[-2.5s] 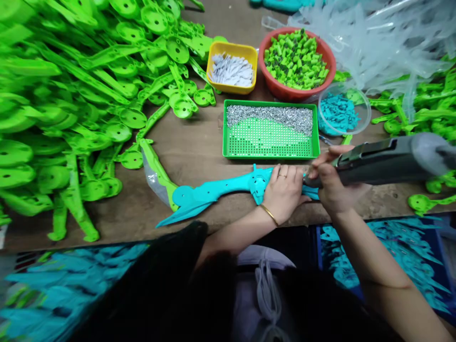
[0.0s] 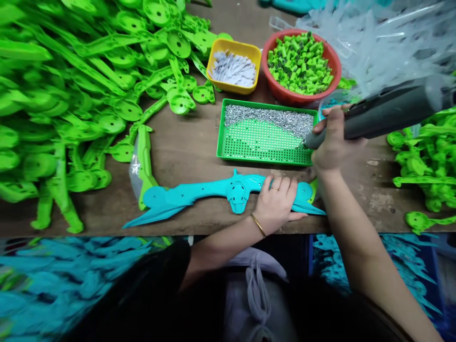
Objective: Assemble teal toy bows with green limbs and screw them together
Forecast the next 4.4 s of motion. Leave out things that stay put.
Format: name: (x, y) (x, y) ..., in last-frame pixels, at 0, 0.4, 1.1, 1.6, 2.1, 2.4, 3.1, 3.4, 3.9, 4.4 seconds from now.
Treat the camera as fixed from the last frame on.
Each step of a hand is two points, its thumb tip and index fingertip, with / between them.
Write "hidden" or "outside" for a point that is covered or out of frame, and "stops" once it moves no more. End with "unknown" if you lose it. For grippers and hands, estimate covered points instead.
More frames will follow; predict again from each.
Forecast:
grey electric screwdriver: (381, 110) (389, 117) (424, 240) (415, 242) (421, 197) (389, 126) (373, 134) (390, 135) (417, 212) (410, 171)
left hand: (307, 215)/(294, 180) (306, 215)/(294, 179) (307, 209)/(304, 178) (309, 209)/(304, 179) (303, 210)/(303, 180) (300, 210)/(302, 181) (300, 209)/(302, 184) (303, 207)/(302, 181) (304, 210)/(300, 179) (300, 211)/(298, 183)
right hand: (338, 108)/(333, 108) (359, 107)/(358, 106) (387, 231)/(398, 212) (372, 236)/(386, 219) (390, 186)/(404, 170) (332, 125)/(339, 121) (316, 137)/(325, 132) (348, 137)/(356, 126) (364, 207)/(384, 195) (360, 155)/(369, 147)

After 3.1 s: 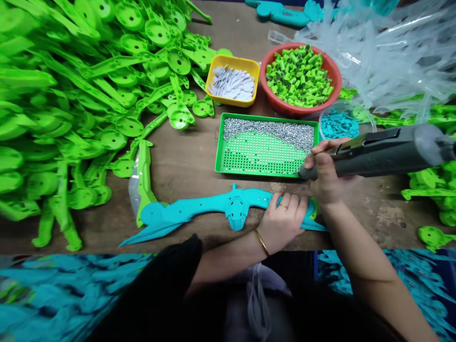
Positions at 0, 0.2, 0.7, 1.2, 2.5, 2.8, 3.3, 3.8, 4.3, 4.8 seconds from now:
teal toy bow with green limbs: (236, 207) (236, 208) (235, 205) (231, 210) (226, 211) (225, 212) (225, 214) (222, 216) (223, 215) (226, 213)
grey electric screwdriver: (378, 155) (398, 161) (437, 253) (426, 204) outside (437, 204) (393, 130) (448, 162) outside outside
left hand: (303, 224)/(304, 197) (306, 222)/(304, 195) (307, 225)/(302, 192) (303, 226)/(300, 197) (303, 237)/(309, 208) (305, 238)/(309, 209) (305, 243)/(309, 215) (300, 249)/(306, 220) (304, 249)/(304, 220) (304, 252)/(309, 218)
right hand: (316, 157)/(326, 149) (350, 161)/(359, 147) (371, 235)/(394, 223) (365, 179)/(374, 169) (396, 200)/(401, 189) (356, 191)/(368, 182) (343, 127)/(341, 124) (436, 144)/(444, 135) (404, 153)/(412, 150) (395, 149)/(389, 143)

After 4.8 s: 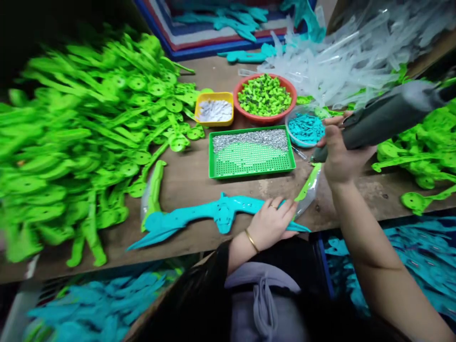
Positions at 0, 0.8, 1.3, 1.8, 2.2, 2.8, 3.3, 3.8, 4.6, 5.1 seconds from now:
teal toy bow with green limbs: (224, 213) (213, 213) (217, 191) (282, 222) (292, 228) (275, 217) (271, 196) (241, 194) (220, 199) (179, 221)
grey electric screwdriver: (378, 121) (343, 103) stops
left hand: (298, 236)/(297, 204) (293, 231)/(308, 215) (122, 210)/outside (145, 246)/(155, 212) (189, 254)/(190, 211) (187, 245)/(190, 218) (139, 210)/(140, 198) (336, 185)/(326, 168) (298, 213)/(303, 194) (291, 222)/(282, 210)
right hand: (324, 127)/(327, 125) (325, 236)/(330, 227) (335, 213)/(339, 206) (238, 252)/(218, 228) (196, 243)/(170, 230) (208, 245)/(191, 223) (374, 178)/(370, 157) (334, 200)/(334, 186) (366, 230)/(349, 195) (342, 240)/(353, 231)

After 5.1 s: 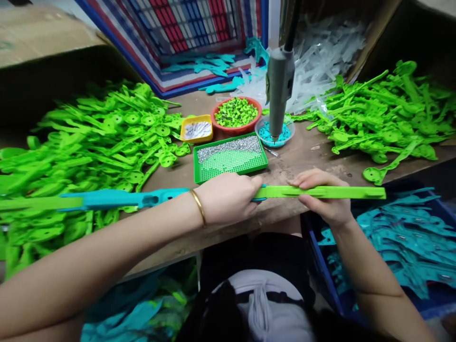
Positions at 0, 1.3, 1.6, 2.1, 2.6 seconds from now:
teal toy bow with green limbs: (157, 199) (250, 196) (265, 192) (266, 195) (245, 193)
left hand: (259, 201)/(253, 194) (223, 203)/(225, 197) (197, 235)/(186, 246) (187, 230)/(188, 221) (163, 236)/(164, 226)
right hand: (293, 201)/(297, 190) (257, 205)/(255, 184) (268, 200)/(264, 184) (197, 227)/(198, 214) (169, 230)/(173, 228)

